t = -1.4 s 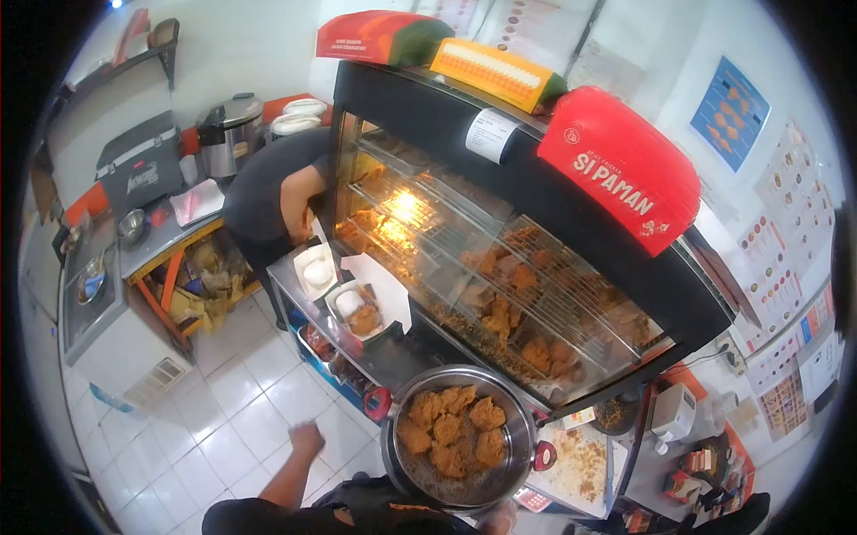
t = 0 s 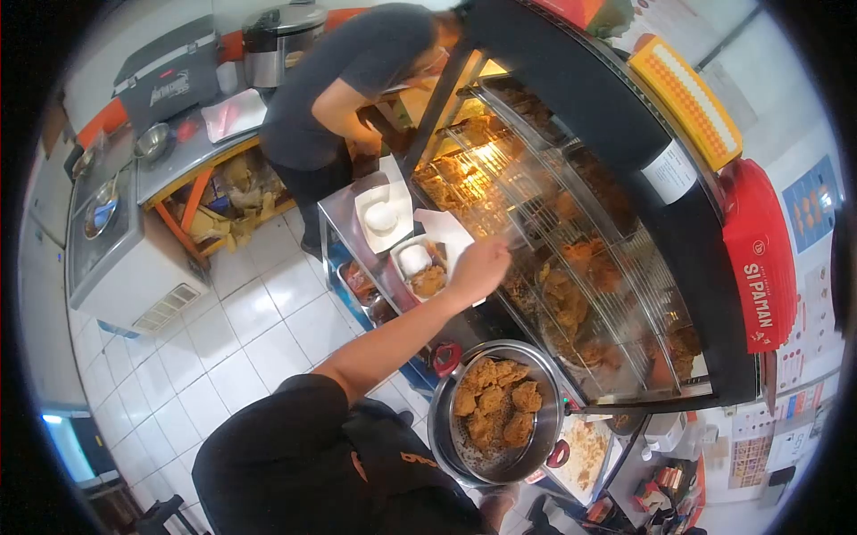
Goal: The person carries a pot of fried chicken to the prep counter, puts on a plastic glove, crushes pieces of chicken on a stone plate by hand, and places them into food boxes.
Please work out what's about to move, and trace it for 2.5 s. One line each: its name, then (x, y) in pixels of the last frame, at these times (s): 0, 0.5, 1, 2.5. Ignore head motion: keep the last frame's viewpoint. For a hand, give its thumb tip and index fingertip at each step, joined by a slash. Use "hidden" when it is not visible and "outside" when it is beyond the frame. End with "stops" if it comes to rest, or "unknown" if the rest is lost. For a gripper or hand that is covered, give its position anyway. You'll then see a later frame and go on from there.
steel pot of fried chicken with red handles: (498, 412) (490, 407) (485, 395) (484, 404)
sliding glass door of the display case: (542, 254) (595, 314) stops
left hand: (506, 259)/(502, 249) (429, 394)/(424, 398) (427, 396)/(421, 398) (404, 400)/(402, 395)
right hand: (508, 471)/(504, 465) (473, 478)/(479, 474) (536, 349)/(540, 339) (630, 456)/(628, 446)

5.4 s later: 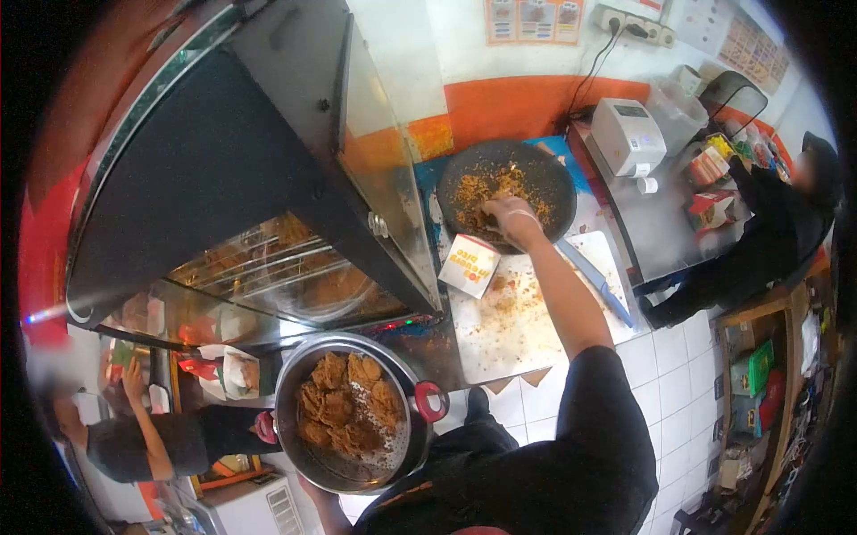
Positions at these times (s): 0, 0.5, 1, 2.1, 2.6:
crushed fried chicken piece: (497, 214) (495, 213) (484, 209) (521, 198) (499, 286)
right hand: (498, 211)/(489, 203) (515, 179)/(521, 170) (491, 237)/(474, 202) (538, 180)/(523, 174) (508, 264)/(484, 261)

